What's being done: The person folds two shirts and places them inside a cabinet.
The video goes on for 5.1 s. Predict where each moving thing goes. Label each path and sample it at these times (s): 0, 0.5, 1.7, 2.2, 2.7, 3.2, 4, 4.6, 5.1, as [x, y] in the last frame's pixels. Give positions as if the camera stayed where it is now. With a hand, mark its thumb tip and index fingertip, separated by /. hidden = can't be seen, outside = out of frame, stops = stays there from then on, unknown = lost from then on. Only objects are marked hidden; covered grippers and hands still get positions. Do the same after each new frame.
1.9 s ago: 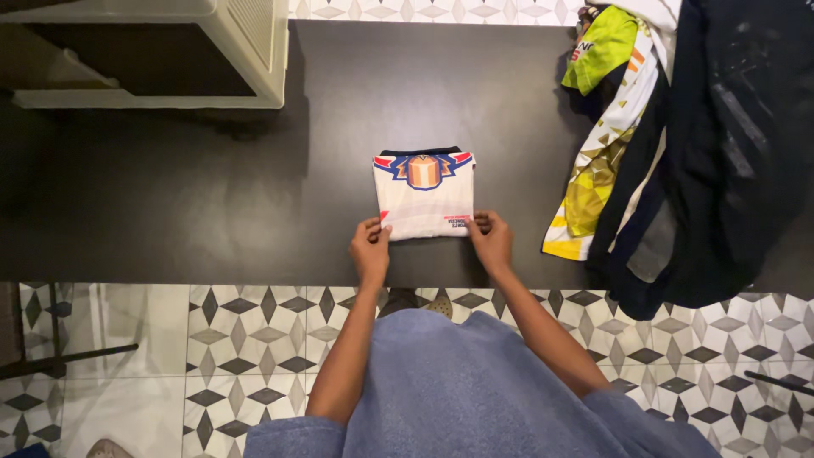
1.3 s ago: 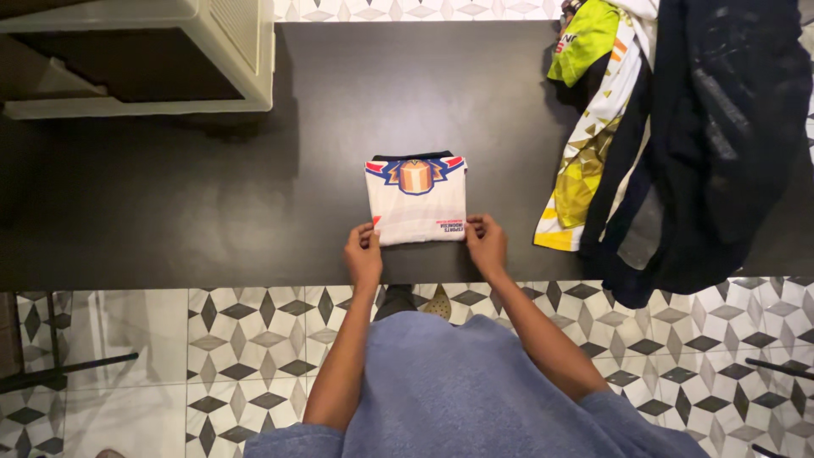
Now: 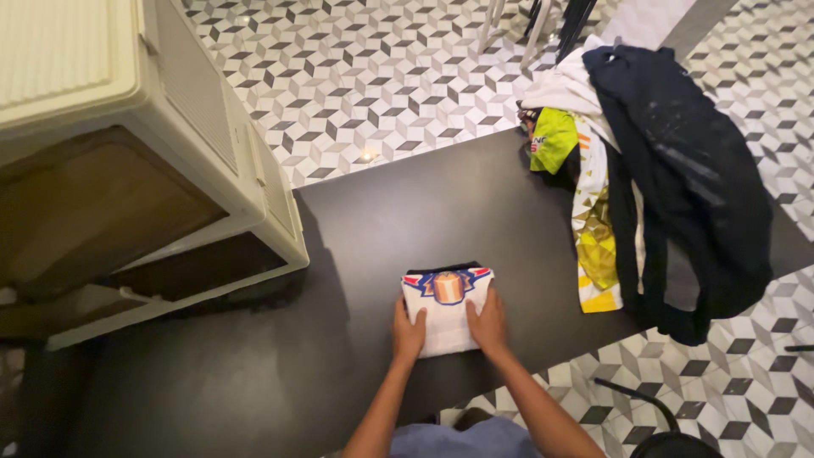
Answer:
folded white printed shirt: [448, 309] [438, 338] [141, 354] [55, 365] [104, 380] [132, 356] [74, 295] [41, 200] [40, 111]
left hand: [422, 308]/[403, 292] [410, 339]/[404, 333] [97, 376]/[92, 358] [28, 405]/[14, 387] [94, 424]/[70, 413] [79, 368]/[68, 346] [7, 306]/[5, 292] outside outside
right hand: [467, 300]/[487, 287] [455, 327]/[467, 316] [179, 333]/[179, 307] [93, 331]/[77, 284] [138, 370]/[128, 329] [165, 331]/[174, 308] [110, 273]/[117, 246] [55, 176]/[87, 150] [51, 76]/[71, 55]

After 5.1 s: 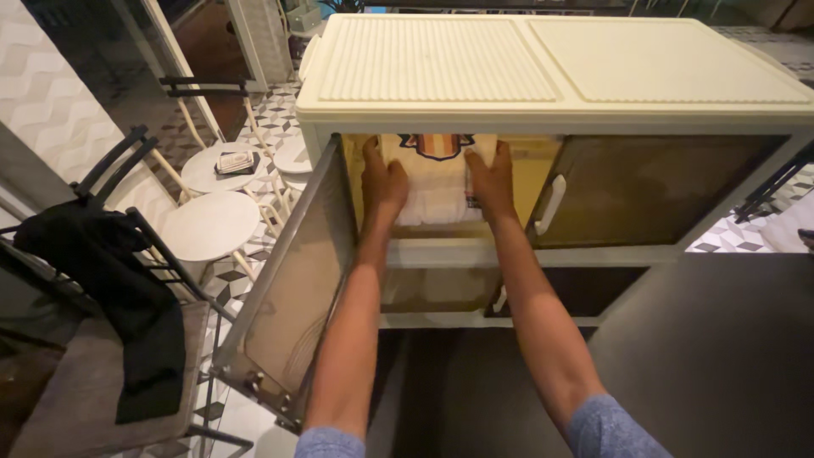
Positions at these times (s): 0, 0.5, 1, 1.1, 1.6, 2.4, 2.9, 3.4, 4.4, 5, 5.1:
folded white printed shirt: [438, 173] [422, 191] [422, 192] [423, 190] [428, 191] [429, 174] [441, 185] stops
left hand: [393, 162]/[374, 134] [377, 182]/[362, 165] [383, 188]/[372, 171] [383, 192]/[376, 179] [409, 188]/[397, 161] [430, 189]/[406, 183] [459, 239]/[450, 211] [457, 413]/[442, 378] [459, 455]/[439, 415] [507, 449]/[463, 429] [535, 443]/[494, 420]
right hand: [470, 151]/[480, 139] [450, 180]/[470, 162] [450, 191]/[472, 157] [454, 196]/[474, 169] [451, 191]/[458, 167] [446, 201]/[456, 186] [464, 267]/[470, 229] [473, 405]/[483, 370] outside/[506, 420] outside/[612, 427] [644, 457]/[639, 417]

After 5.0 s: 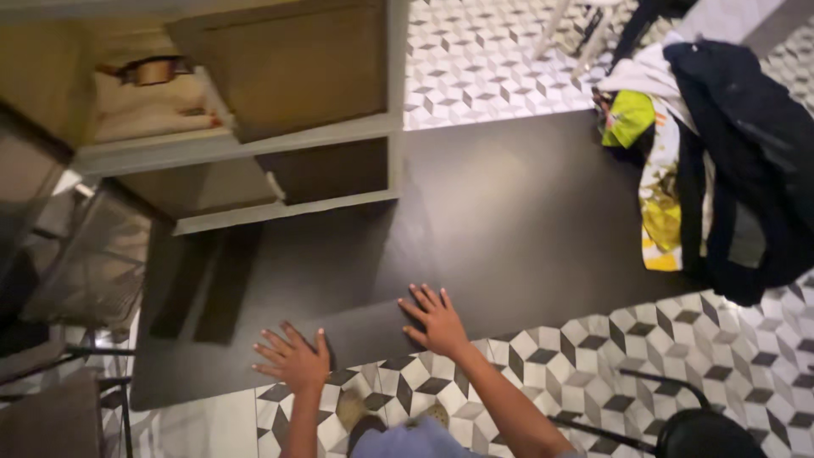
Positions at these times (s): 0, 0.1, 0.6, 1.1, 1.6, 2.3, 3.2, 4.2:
black AC Milan T-shirt: [757, 146] [757, 146] [757, 146] [757, 146] [757, 146] [757, 146] [791, 137] [543, 209]
left hand: [320, 332]/[279, 322] [345, 325]/[309, 311] [467, 295]/[454, 268] [518, 276]/[509, 250] [542, 267]/[522, 245] [720, 180]/[705, 162] [716, 168]/[714, 171] [533, 233]/[526, 229]
right hand: [406, 331]/[401, 301] [425, 320]/[423, 290] [495, 292]/[497, 264] [535, 272]/[537, 246] [583, 268]/[576, 242] [764, 125]/[772, 107] outside [573, 216]/[576, 196]

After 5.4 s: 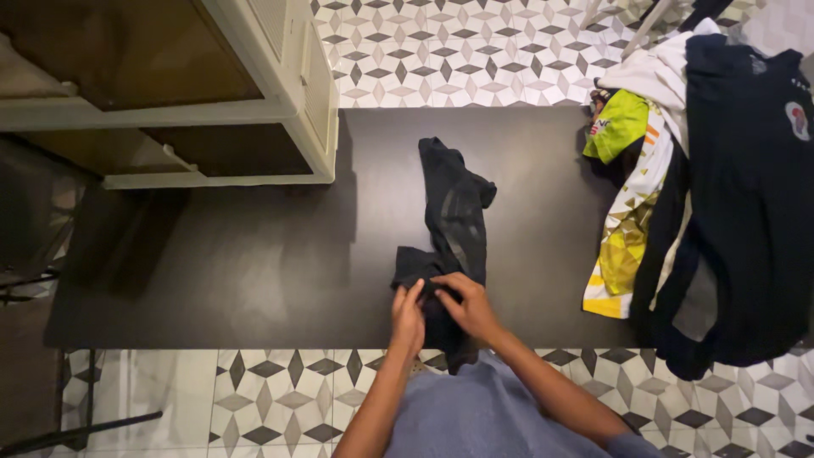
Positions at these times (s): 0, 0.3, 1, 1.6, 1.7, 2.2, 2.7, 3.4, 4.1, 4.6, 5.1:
black AC Milan T-shirt: [454, 248] [449, 234] [465, 230] [484, 185] [484, 214] [458, 185] outside [448, 210] [432, 263] [447, 292] [467, 188]
left hand: [418, 281]/[420, 273] [418, 260]/[426, 245] [425, 292]/[433, 256] [243, 169]/[296, 175] [167, 198]/[259, 181] outside unknown
right hand: [435, 294]/[434, 276] [466, 263]/[462, 269] [512, 238]/[506, 231] [658, 147]/[659, 151] [699, 169]/[725, 165] outside/[627, 17] outside [529, 252]/[521, 252] [495, 363]/[495, 329] [668, 367]/[644, 337] [630, 67]/[625, 45]

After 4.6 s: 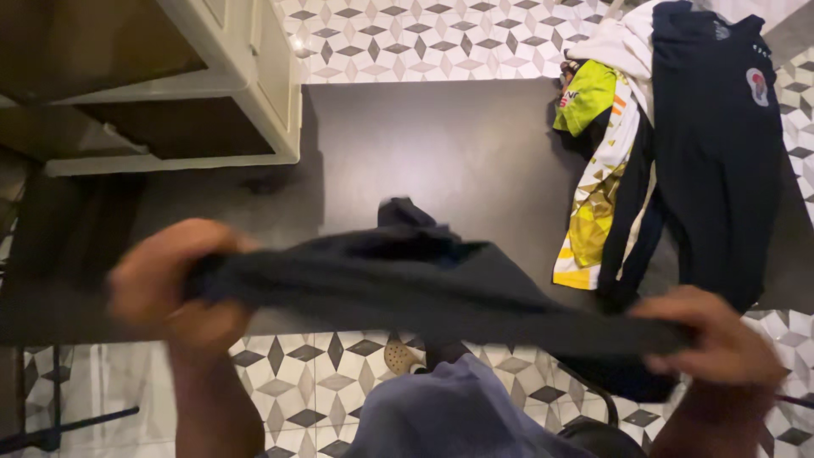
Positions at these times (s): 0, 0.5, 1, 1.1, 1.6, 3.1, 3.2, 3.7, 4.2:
black AC Milan T-shirt: [426, 286] [447, 181] outside [465, 11] [427, 189] [433, 221] [434, 215] [431, 216] [427, 207]
left hand: [257, 241]/[234, 226] [304, 10]/[298, 5] outside [307, 38]/[309, 19] [350, 294]/[354, 274] [402, 310]/[384, 279] [403, 317]/[384, 286] [434, 231]/[417, 202] [481, 161]/[469, 133]
right hand: [645, 351]/[622, 323] [604, 56]/[599, 34] [668, 18]/outside [648, 79]/[626, 50] [536, 274]/[519, 240] [487, 295]/[496, 263] [489, 301]/[498, 269] [487, 220]/[494, 196] [516, 152]/[531, 137]

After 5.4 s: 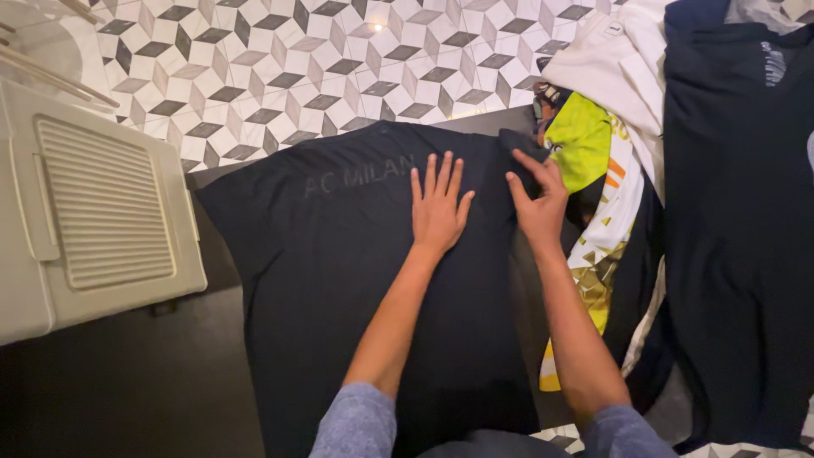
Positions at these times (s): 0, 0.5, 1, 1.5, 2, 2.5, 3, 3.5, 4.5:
black AC Milan T-shirt: [382, 286] [382, 280] [380, 281] [382, 282] [379, 284] [377, 285] [374, 284] [376, 288] [385, 316]
left hand: [470, 193]/[455, 160] [476, 186]/[459, 150] [474, 186]/[463, 150] [441, 175]/[448, 153] [418, 182]/[418, 174] [396, 186]/[391, 173] [429, 211]/[416, 180] [452, 230]/[416, 179] [368, 420]/[326, 391]
right hand: [507, 177]/[517, 153] [523, 171]/[533, 151] [520, 184]/[528, 153] [467, 191]/[461, 154] [435, 250]/[437, 225] [439, 249]/[441, 236] [431, 186]/[436, 150] [430, 181]/[437, 142] [461, 382]/[467, 347]

